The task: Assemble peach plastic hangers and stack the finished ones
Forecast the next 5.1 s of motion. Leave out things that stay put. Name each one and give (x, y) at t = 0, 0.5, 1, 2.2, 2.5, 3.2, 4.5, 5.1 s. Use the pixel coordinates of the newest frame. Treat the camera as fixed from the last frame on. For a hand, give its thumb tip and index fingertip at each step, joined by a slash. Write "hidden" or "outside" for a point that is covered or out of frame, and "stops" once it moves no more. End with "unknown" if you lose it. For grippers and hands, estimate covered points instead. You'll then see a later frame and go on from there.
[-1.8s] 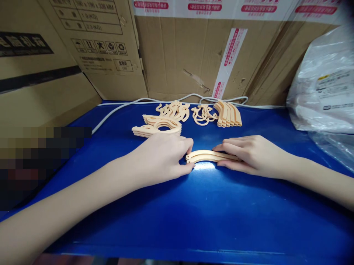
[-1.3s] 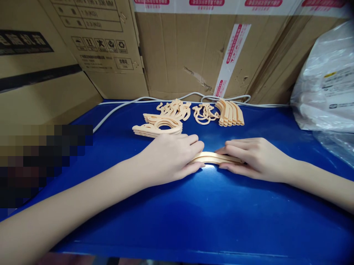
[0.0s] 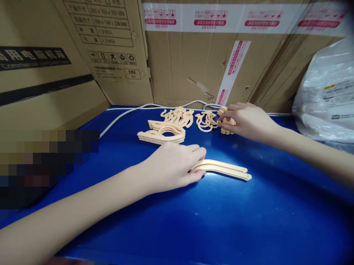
peach plastic hanger hook: hidden (215, 117) (223, 133) (224, 146) stops
short notched peach hanger piece: hidden hidden hidden hidden hidden (181, 116) (203, 142) (204, 145)
left hand: (202, 170)/(196, 166) (203, 170)/(196, 166) (200, 170)/(194, 165) (183, 121)/(175, 123) (181, 117)/(169, 121) (183, 124)/(176, 121) (197, 145)/(190, 148) (193, 152)/(190, 153)
right hand: (218, 122)/(221, 121) (214, 117)/(217, 119) (230, 146)/(228, 146) (233, 156)/(231, 158) stops

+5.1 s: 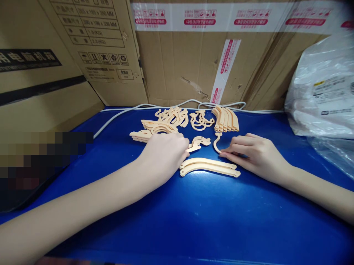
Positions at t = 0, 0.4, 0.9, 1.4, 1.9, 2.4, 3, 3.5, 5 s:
left hand: (185, 151)/(182, 152) (185, 153)/(188, 151) (179, 142)/(186, 138) (144, 106)/(145, 109) (171, 143)/(168, 125) (169, 145)/(169, 125) (169, 145)/(170, 125) (164, 126)/(161, 109) (144, 127)/(143, 125)
right hand: (224, 154)/(223, 156) (221, 163)/(209, 147) (222, 161)/(206, 144) (224, 157)/(210, 147) (223, 157)/(211, 149) stops

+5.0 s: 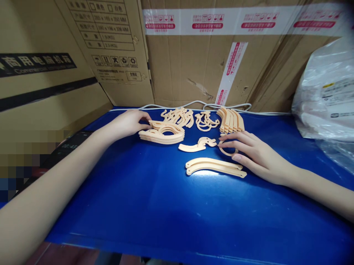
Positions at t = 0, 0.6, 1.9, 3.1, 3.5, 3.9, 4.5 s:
curved peach hanger arm: (216, 168) (216, 168) (216, 168) (216, 168) (218, 170) (223, 171) (212, 155)
peach plastic hanger hook: (224, 150) (224, 150) (224, 150) (224, 150) (227, 153) (228, 153) (225, 122)
left hand: (151, 126)/(150, 125) (152, 125)/(151, 123) (153, 109)/(156, 104) (201, 169)/(197, 169) (205, 173)/(195, 166) (208, 168)/(199, 164) (204, 138)/(200, 136)
right hand: (231, 156)/(219, 149) (231, 157)/(219, 150) (233, 152)/(219, 146) (236, 145)/(222, 143) (235, 147)/(220, 145) (233, 146)/(224, 145) (223, 131)/(224, 138)

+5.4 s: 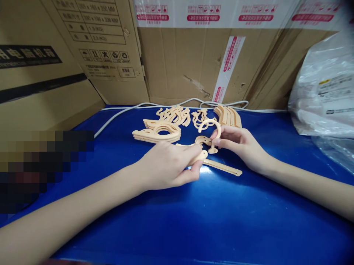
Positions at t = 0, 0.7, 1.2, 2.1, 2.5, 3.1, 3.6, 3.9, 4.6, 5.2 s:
curved peach hanger arm: (185, 151) (193, 156) (192, 154) (194, 154) (183, 148) (180, 147) (179, 148) (181, 148) (194, 156) (184, 153)
peach plastic hanger hook: (215, 128) (221, 129) (219, 130) (218, 130) (218, 132) (217, 133) (217, 134) (217, 135) (222, 136) (213, 128)
left hand: (197, 162)/(190, 169) (200, 159)/(189, 166) (192, 159)/(188, 164) (199, 158)/(200, 151) (201, 159)/(201, 151) (200, 159)/(198, 149) (198, 158)/(194, 152) (199, 160)/(197, 149) (198, 158)/(198, 151) (202, 153)/(197, 159)
right hand: (211, 142)/(214, 142) (212, 144)/(218, 137) (212, 142)/(209, 128) (213, 144)/(206, 120) (212, 145)/(204, 121) (211, 146)/(205, 125) (215, 143)/(205, 127) (214, 144)/(204, 130) (214, 147)/(207, 126) (207, 172)/(202, 162)

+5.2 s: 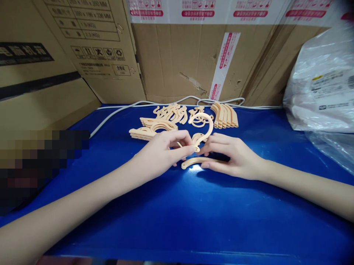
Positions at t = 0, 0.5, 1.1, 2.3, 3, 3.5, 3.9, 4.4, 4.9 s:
curved peach hanger arm: (180, 149) (174, 161) (172, 161) (169, 171) (169, 170) (172, 169) (186, 159) (185, 163) (187, 165)
curved peach hanger arm: (208, 160) (207, 159) (213, 153) (208, 156) (204, 157) (205, 158) (212, 157) (215, 150) (215, 147)
peach plastic hanger hook: (207, 124) (195, 124) (194, 123) (195, 130) (193, 130) (195, 131) (196, 129) (196, 140) (197, 141)
left hand: (197, 149)/(193, 155) (193, 147)/(193, 148) (192, 141)/(191, 145) (199, 150)/(191, 153) (199, 152)/(190, 155) (202, 155)/(192, 157) (202, 162)/(188, 169) (203, 166)/(179, 177) (203, 169)/(177, 178)
right hand: (203, 167)/(198, 158) (207, 153)/(202, 159) (204, 158)/(207, 156) (205, 163)/(202, 156) (204, 162)/(201, 156) (204, 163)/(204, 159) (204, 161)/(207, 159) (203, 164)/(203, 143) (211, 157)/(207, 144)

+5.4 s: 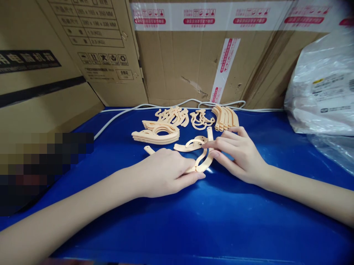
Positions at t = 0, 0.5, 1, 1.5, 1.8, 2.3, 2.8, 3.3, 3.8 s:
curved peach hanger arm: (189, 170) (191, 171) (198, 167) (207, 165) (213, 165) (214, 164) (213, 163) stops
curved peach hanger arm: (211, 150) (210, 148) (221, 132) (222, 129) (218, 132) (215, 133) (213, 137) (212, 138) (204, 137)
peach plastic hanger hook: (200, 146) (202, 144) (212, 129) (215, 132) (215, 138) (216, 140) (213, 142) (212, 143) (212, 146)
short notched peach hanger piece: (191, 146) (191, 146) (191, 146) (191, 146) (191, 146) (202, 144) (193, 148) stops
left hand: (203, 175)/(180, 181) (203, 177)/(182, 180) (199, 174)/(183, 176) (200, 168)/(198, 167) (204, 178)/(209, 153) (206, 176)/(205, 148) (196, 164)/(194, 153) (193, 163)/(188, 157) (192, 161)/(185, 157)
right hand: (211, 152)/(203, 149) (211, 150)/(205, 154) (218, 134)/(216, 135) (222, 138)/(219, 136) (220, 138)/(215, 128) (218, 138)/(210, 133) (216, 139)/(209, 135) (216, 140)/(208, 138) (205, 152)/(202, 147)

